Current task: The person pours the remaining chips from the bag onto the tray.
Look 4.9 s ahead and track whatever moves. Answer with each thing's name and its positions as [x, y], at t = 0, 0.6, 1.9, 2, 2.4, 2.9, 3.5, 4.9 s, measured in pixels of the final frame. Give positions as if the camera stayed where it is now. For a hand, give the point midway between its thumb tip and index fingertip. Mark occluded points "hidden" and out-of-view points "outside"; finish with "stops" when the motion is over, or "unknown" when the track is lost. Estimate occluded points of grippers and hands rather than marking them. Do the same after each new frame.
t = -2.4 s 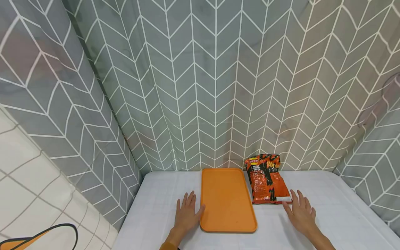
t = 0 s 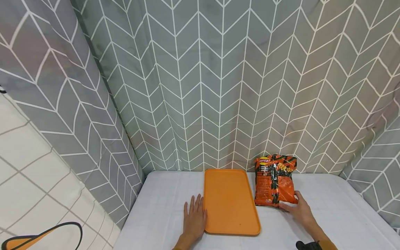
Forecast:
orange and black chip bag: [275, 181] [276, 181] [271, 179] [270, 179] [269, 178] [263, 181] [261, 182] [259, 183]
right hand: [285, 199] [285, 202] [286, 191] [286, 191] [283, 190] [282, 184] [286, 180] [281, 177]

